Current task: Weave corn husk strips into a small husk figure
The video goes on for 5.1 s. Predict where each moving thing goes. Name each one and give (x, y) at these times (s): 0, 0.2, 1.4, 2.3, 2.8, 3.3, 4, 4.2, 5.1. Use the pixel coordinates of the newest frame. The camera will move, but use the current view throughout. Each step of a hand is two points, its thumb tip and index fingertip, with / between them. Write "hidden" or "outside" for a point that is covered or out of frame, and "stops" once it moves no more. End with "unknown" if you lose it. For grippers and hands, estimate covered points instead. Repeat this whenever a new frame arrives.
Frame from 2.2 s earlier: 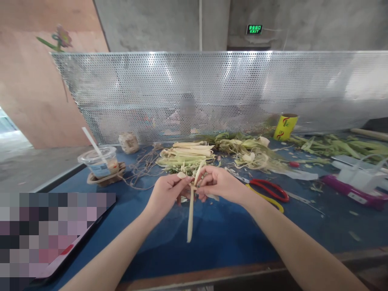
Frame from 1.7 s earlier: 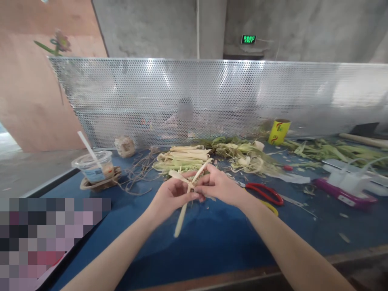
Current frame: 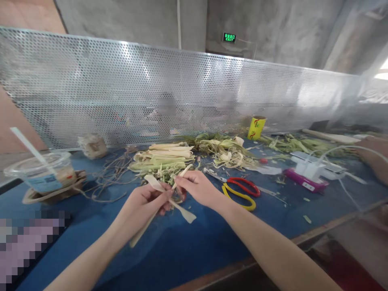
woven corn husk figure: (170, 195) (170, 195) (174, 184) (173, 188) (171, 193) (171, 190) (163, 188) (162, 190) (170, 192)
left hand: (178, 192)/(174, 196) (177, 191)/(175, 197) (172, 192)/(169, 177) (171, 195)/(176, 178) (165, 190)/(170, 192) (170, 193)/(165, 173) (168, 200)/(172, 180) (173, 195)/(175, 181) (171, 197)/(173, 194)
right hand: (175, 177)/(182, 195) (176, 173)/(184, 191) (174, 180)/(174, 182) (171, 182)/(173, 185) (164, 198)/(168, 193) (168, 183)/(170, 187) (170, 192)/(166, 177) (168, 194)/(164, 176) (180, 189)/(170, 180)

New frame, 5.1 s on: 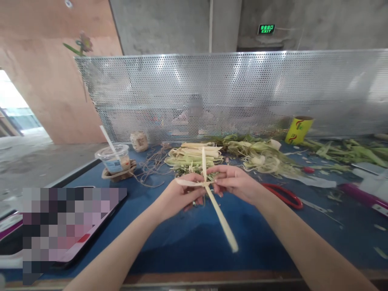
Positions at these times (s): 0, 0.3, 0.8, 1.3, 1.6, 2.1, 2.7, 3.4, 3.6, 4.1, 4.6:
woven corn husk figure: (206, 184) (206, 185) (202, 184) (196, 181) (196, 181) (201, 176) (209, 176) (208, 188) (205, 188) (208, 182) (204, 183)
left hand: (207, 188)/(208, 187) (208, 188)/(211, 198) (212, 190)/(208, 191) (202, 179)/(200, 190) (200, 178)/(199, 189) (198, 175)/(193, 170) (201, 176)/(200, 174) (204, 177)/(208, 172) (209, 180)/(206, 189) (210, 182)/(211, 175) (209, 187)/(208, 185)
right hand: (215, 183)/(206, 174) (208, 185)/(205, 182) (206, 181)/(206, 174) (206, 187)/(207, 192) (210, 187)/(212, 192) (209, 188)/(209, 192) (205, 179)/(207, 168) (206, 188)/(207, 192) (203, 188)/(204, 199) (207, 188)/(203, 166) (208, 189)/(205, 157)

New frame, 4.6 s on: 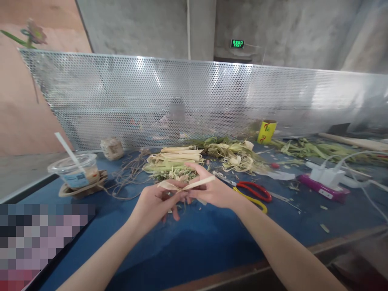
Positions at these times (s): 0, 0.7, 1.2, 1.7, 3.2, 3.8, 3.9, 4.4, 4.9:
left hand: (186, 194)/(186, 191) (180, 180)/(180, 188) (190, 189)/(188, 193) (178, 179)/(179, 169) (185, 190)/(183, 173) (181, 184)/(182, 190) (179, 182)/(184, 183) (174, 178)/(180, 177) (188, 194)/(184, 185)
right hand: (186, 196)/(182, 163) (187, 192)/(182, 166) (185, 183)/(184, 187) (178, 193)/(175, 181) (184, 187)/(184, 176) (189, 190)/(183, 173) (190, 189)/(185, 174) (187, 190)/(183, 179) (187, 188)/(185, 174)

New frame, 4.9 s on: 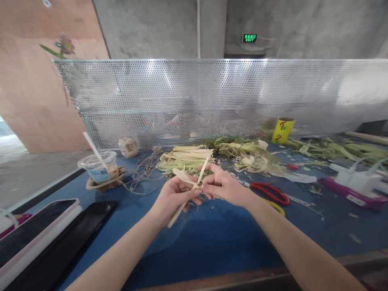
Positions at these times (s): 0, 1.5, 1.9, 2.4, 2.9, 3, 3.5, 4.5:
woven corn husk figure: (196, 186) (201, 185) (204, 186) (199, 187) (197, 188) (198, 186) (192, 185) (203, 196)
left hand: (203, 192)/(197, 183) (203, 196)/(191, 167) (203, 196)/(198, 175) (204, 193)/(205, 181) (201, 192)/(201, 184) (198, 190)/(202, 181) (194, 187)/(197, 186) (210, 206)/(211, 204)
right hand: (201, 186)/(198, 172) (201, 191)/(201, 190) (202, 185)/(206, 187) (202, 190)/(197, 170) (205, 187)/(197, 170) (206, 184)/(199, 167) (199, 190)/(194, 176) (205, 180)/(196, 178)

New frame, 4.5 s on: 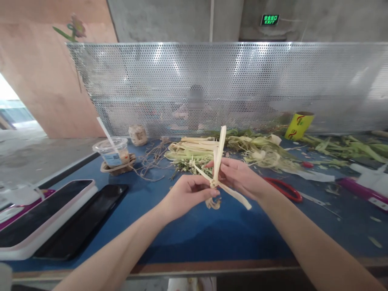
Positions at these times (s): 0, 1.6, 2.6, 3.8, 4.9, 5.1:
woven corn husk figure: (214, 184) (201, 174) (205, 171) (198, 172) stops
left hand: (221, 195)/(222, 193) (207, 172)/(211, 166) (210, 175)/(195, 155) (201, 169)/(202, 168) (204, 171)/(202, 166) (203, 172)/(201, 167)
right hand: (217, 169)/(208, 167) (209, 184)/(208, 177) (208, 172)/(213, 172) (205, 183)/(206, 167) (210, 179)/(202, 174) (212, 181)/(201, 179)

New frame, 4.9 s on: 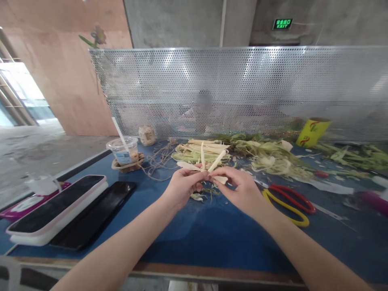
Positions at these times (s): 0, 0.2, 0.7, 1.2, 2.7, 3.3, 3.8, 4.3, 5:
woven corn husk figure: (206, 174) (207, 174) (208, 176) (214, 178) (216, 185) (221, 179) (217, 179) (221, 180) (223, 178)
left hand: (211, 173)/(209, 169) (211, 174)/(209, 169) (215, 186)/(213, 188) (218, 183)/(215, 185) (222, 191)/(220, 192) (221, 181)/(224, 184) (216, 177)/(218, 184) (220, 178)/(224, 180) (221, 181)/(220, 173)
right hand: (217, 182)/(210, 177) (220, 184)/(209, 182) (219, 183)/(208, 180) (220, 177)/(218, 160) (220, 190)/(219, 190) (221, 179)/(223, 168) (221, 185)/(210, 181) (224, 179)/(224, 180) (231, 178)/(236, 181)

